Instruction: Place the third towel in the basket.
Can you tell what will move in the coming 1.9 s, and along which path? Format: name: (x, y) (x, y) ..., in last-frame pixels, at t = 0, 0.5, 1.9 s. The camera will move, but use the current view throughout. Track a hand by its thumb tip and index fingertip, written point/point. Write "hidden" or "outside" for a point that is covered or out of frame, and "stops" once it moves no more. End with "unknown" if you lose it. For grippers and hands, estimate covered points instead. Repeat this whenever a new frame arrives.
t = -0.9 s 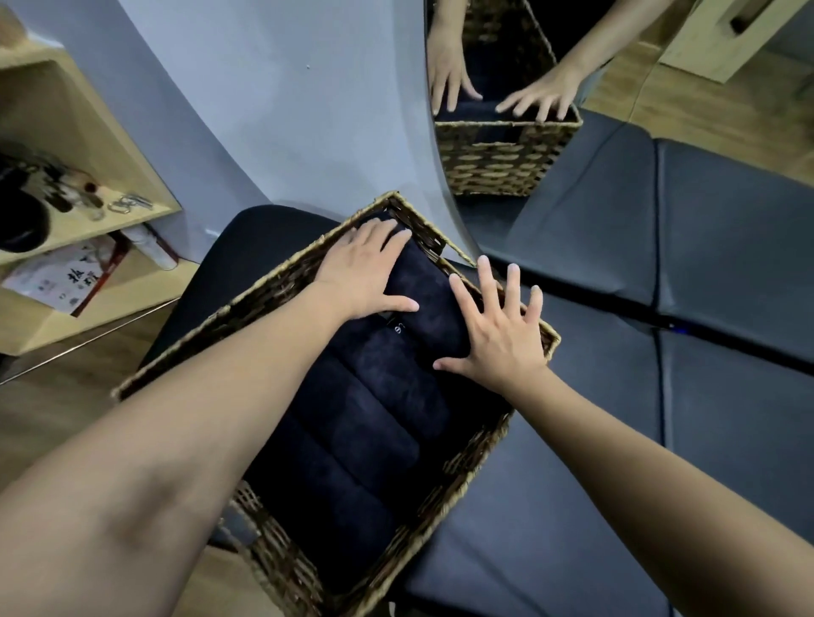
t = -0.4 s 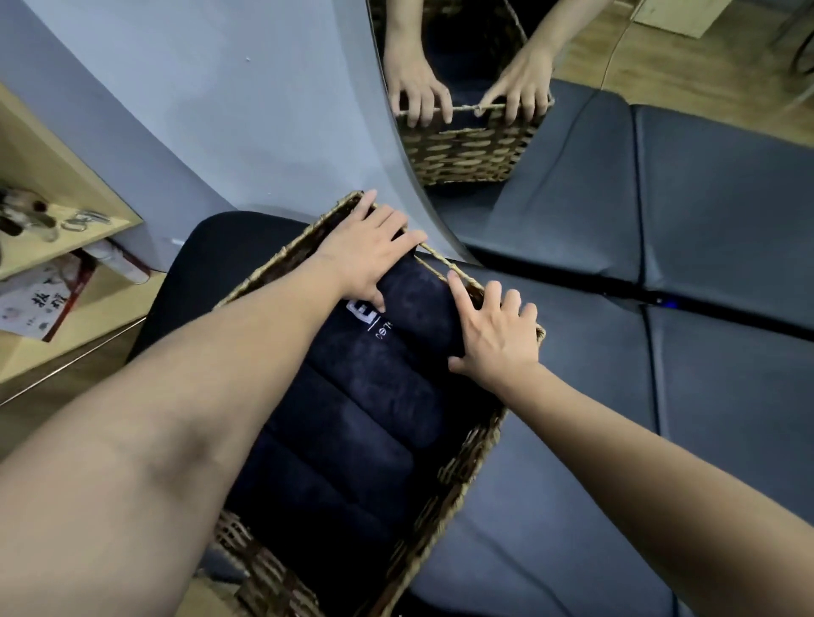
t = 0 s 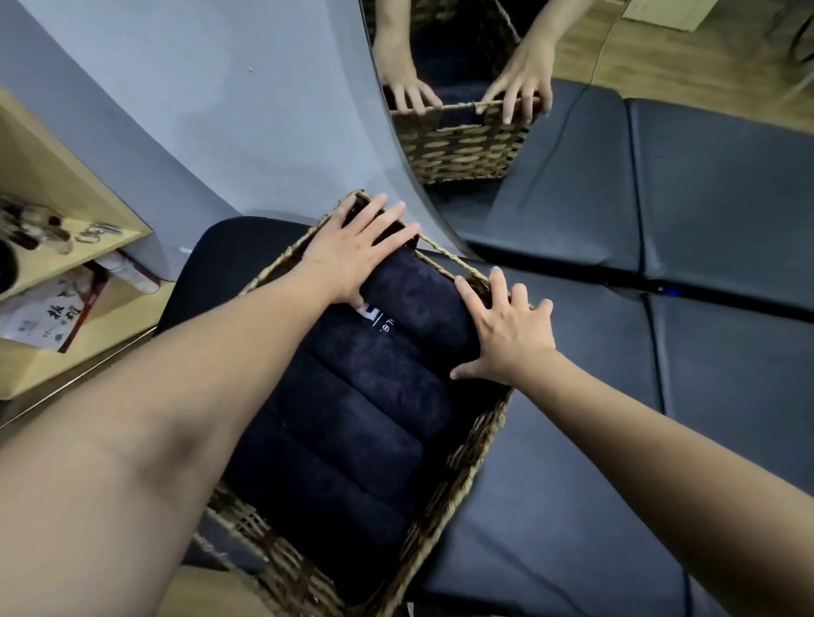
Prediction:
left hand: (363, 308)/(407, 216) (355, 282)/(390, 203) (380, 283)/(386, 235)
right hand: (451, 379)/(465, 275) (462, 370)/(467, 276) (445, 353)/(471, 281)

